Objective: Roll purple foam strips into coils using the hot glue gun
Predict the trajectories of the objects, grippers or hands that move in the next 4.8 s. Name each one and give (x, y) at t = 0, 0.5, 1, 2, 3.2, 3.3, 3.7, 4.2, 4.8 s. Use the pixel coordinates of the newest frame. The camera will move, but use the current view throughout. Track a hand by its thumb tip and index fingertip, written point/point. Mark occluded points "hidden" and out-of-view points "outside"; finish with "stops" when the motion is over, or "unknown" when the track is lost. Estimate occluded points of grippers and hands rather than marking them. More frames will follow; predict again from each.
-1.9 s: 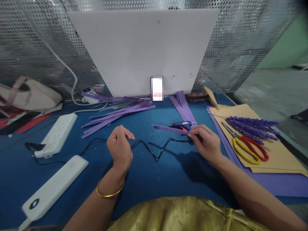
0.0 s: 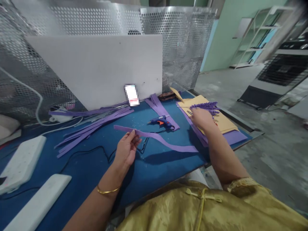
purple foam strip: (155, 136) (158, 142) (157, 144) (154, 153) (156, 151) (156, 151) (157, 146) (149, 130) (150, 131)
red and yellow handled scissors: (201, 123) (201, 124) (165, 145) (157, 151) (198, 123) (198, 123) (202, 125) stops
left hand: (136, 131)/(133, 132) (140, 131)/(137, 133) (142, 134)/(139, 134) (144, 134)/(139, 136) (143, 134)/(138, 136) (143, 134)/(138, 136) (141, 128)/(137, 129) (142, 129)/(138, 131) (135, 127)/(137, 131)
right hand: (189, 118)/(191, 116) (201, 124)/(202, 117) (160, 147)/(158, 132) (153, 154)/(154, 141) (196, 123)/(200, 119) (199, 122)/(201, 120) (158, 131)/(162, 129) (150, 130)/(154, 132) (151, 129)/(158, 131)

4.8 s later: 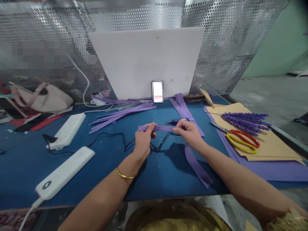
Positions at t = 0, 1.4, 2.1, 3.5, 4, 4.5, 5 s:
left hand: (156, 122)/(156, 126) (165, 128)/(163, 131) (143, 117)/(142, 122) (163, 127)/(161, 132) (164, 127)/(162, 132) (159, 124)/(156, 130) (154, 121)/(152, 126)
right hand: (172, 128)/(179, 131) (169, 133)/(173, 136) (174, 127)/(177, 131) (167, 134)/(170, 136) stops

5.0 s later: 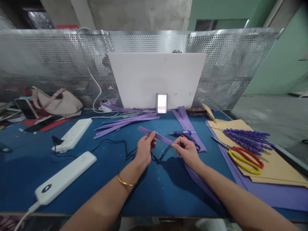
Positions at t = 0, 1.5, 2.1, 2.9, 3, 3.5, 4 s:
purple foam strip: (170, 142) (167, 142) (167, 144) (158, 161) (161, 162) (166, 163) (166, 164)
left hand: (158, 132)/(156, 136) (158, 132)/(158, 133) (159, 133)/(159, 135) (172, 140)/(167, 145) (175, 143)/(169, 148) (179, 147)/(175, 148) (177, 147)/(174, 152)
right hand: (172, 144)/(175, 147) (170, 147)/(167, 146) (168, 150)/(167, 149) (172, 141)/(170, 140) (173, 139)/(170, 139) stops

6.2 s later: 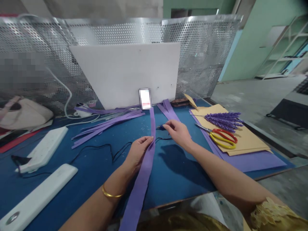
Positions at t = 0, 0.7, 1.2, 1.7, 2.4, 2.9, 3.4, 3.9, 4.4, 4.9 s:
purple foam strip: (149, 154) (144, 152) (144, 152) (142, 153) (139, 153) stops
blue hot glue gun: (165, 128) (173, 118) (171, 120) (168, 124) (157, 141) stops
left hand: (157, 138)/(155, 141) (144, 130)/(142, 135) (145, 130)/(143, 133) unknown
right hand: (165, 125)/(167, 128) (170, 122)/(174, 124) (166, 123)/(165, 123) (162, 129)/(161, 132) (155, 147)/(159, 146) (155, 146)/(158, 146) (155, 146)/(159, 145) (155, 147)/(160, 146) stops

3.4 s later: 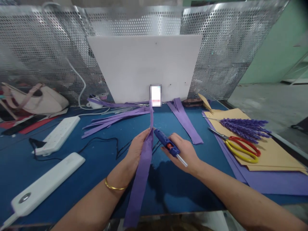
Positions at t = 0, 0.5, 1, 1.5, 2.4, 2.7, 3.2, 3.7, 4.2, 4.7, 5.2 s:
purple foam strip: (146, 153) (146, 152) (145, 152) (145, 152) (145, 152) (145, 152) (145, 152) (143, 152) (146, 153) (142, 151) (154, 144)
blue hot glue gun: (167, 143) (167, 143) (167, 144) (167, 143) (166, 146) (164, 148) (164, 148) (164, 148) (164, 149) (179, 131) (177, 128)
left hand: (152, 129)/(152, 132) (152, 129)/(152, 131) (150, 128)/(151, 131) (150, 129)/(150, 130) (150, 127)/(149, 130) (149, 126)/(148, 130) (148, 126)/(147, 130) (146, 126)/(145, 130) (146, 127)/(145, 129) (146, 124)/(144, 132) (147, 124)/(143, 126)
right hand: (163, 147)/(168, 147) (163, 148)/(169, 148) (163, 148)/(170, 149) (163, 148)/(170, 149) (163, 151)/(171, 152) (163, 151)/(172, 153) (162, 152)/(172, 154) (161, 153)/(171, 154) (160, 154)/(170, 155) (173, 126)/(171, 134) (178, 127)/(180, 127)

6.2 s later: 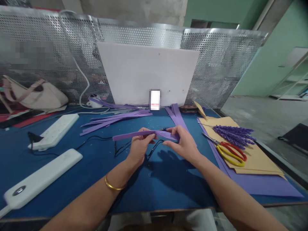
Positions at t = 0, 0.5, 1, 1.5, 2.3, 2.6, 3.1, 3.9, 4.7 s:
purple foam strip: (158, 133) (160, 136) (160, 138) (161, 138) (159, 139) (160, 140) (159, 139) (161, 139) (161, 138)
left hand: (158, 134)/(153, 134) (160, 137)/(155, 137) (159, 135)/(155, 136) (161, 135)/(157, 136) (161, 136)/(158, 137) (161, 136)/(158, 138) (164, 140)/(161, 140) (158, 133)/(154, 137) (150, 127)/(150, 134)
right hand: (164, 141)/(172, 136) (166, 137)/(172, 141) (165, 139)/(170, 142) (165, 140)/(169, 143) (164, 142)/(168, 145) (164, 142)/(167, 146) (163, 143)/(167, 147) (164, 141)/(168, 145) (165, 140)/(170, 144)

